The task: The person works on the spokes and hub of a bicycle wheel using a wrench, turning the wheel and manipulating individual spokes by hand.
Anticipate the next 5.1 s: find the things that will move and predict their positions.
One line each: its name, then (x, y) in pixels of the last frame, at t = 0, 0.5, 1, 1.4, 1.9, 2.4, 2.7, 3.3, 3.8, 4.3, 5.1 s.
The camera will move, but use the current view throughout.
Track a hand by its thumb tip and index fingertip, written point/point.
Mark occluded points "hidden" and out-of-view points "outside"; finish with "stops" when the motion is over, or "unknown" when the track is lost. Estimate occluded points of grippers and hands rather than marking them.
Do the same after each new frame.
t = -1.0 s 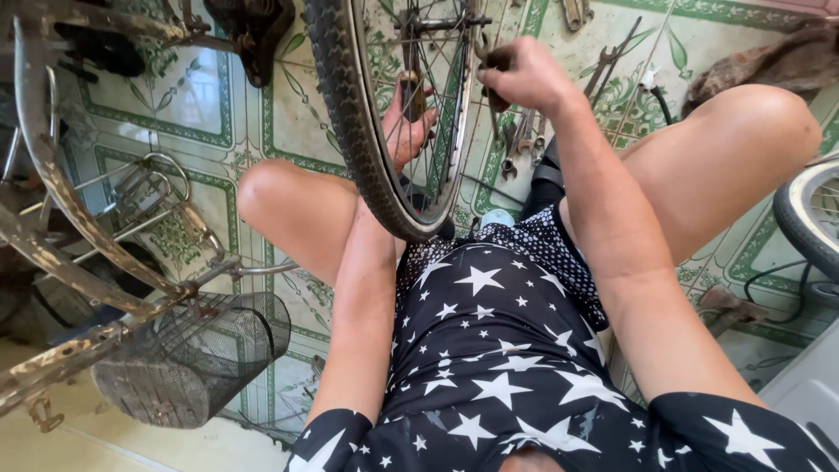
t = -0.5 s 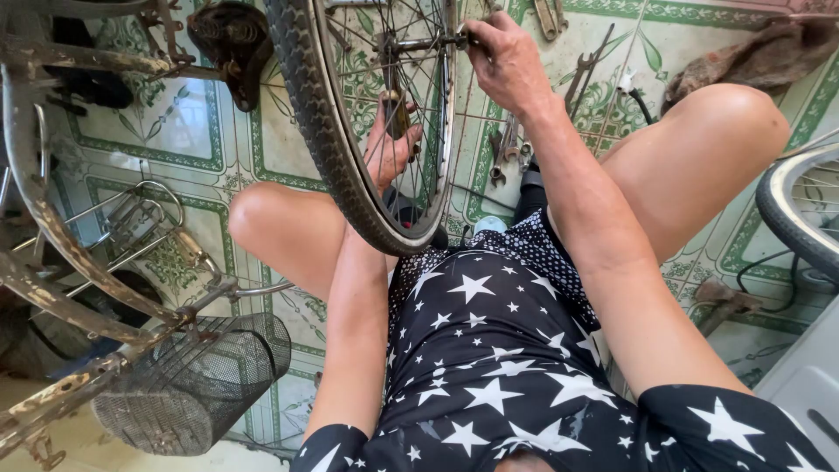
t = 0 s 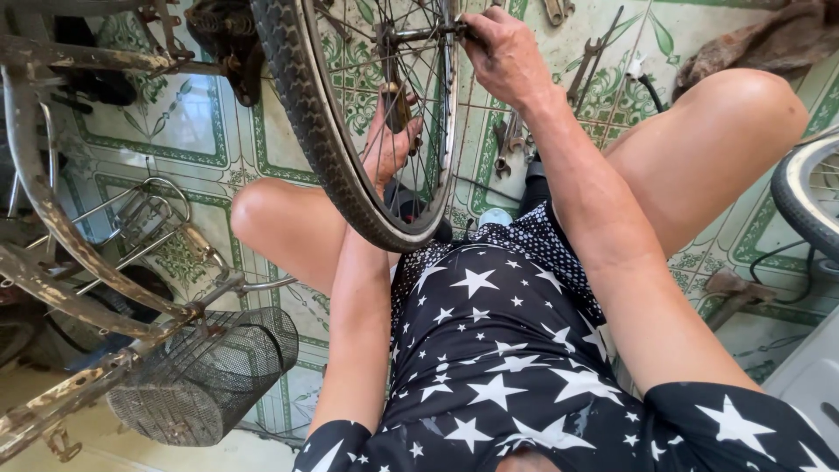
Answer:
spoked bicycle wheel: (362, 92) (360, 90) (364, 91) (362, 89) (357, 87) (352, 85) (350, 82) (348, 82) (341, 81) (352, 78) (345, 81)
small open-end wrench: (472, 39) (469, 93) (462, 111) (452, 102) (480, 40) (472, 36) (473, 38) (475, 49) (456, 104) (456, 97) (472, 41)
left hand: (397, 114)/(394, 87) (383, 104)/(394, 89) (409, 115)/(399, 88) (384, 101)/(394, 90) (409, 114)/(400, 87) (414, 117)/(409, 99) (405, 111)/(409, 100) (411, 115)/(407, 97) (410, 119)/(406, 100) (416, 118)/(404, 93) (411, 120)/(407, 104)
right hand: (466, 37)/(458, 23) (463, 60)/(464, 60) (456, 58)/(458, 65) (451, 52)/(453, 64) (474, 48)/(474, 39) (468, 37)/(463, 16) (466, 38)/(462, 19) (463, 50)/(464, 44) (451, 53)/(454, 65) (455, 49)/(451, 62) (465, 41)/(460, 25)

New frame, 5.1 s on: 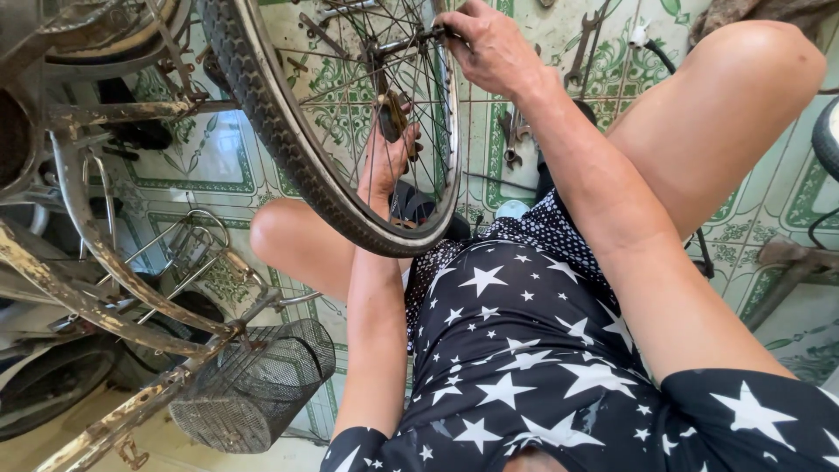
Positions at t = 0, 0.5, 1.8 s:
small open-end wrench: (454, 37) (452, 40) (468, 111)
left hand: (410, 123)/(405, 108) (384, 110)/(405, 103) (403, 116)/(399, 99)
right hand: (446, 38)/(439, 23) (446, 44)/(445, 34) (450, 76)/(446, 73)

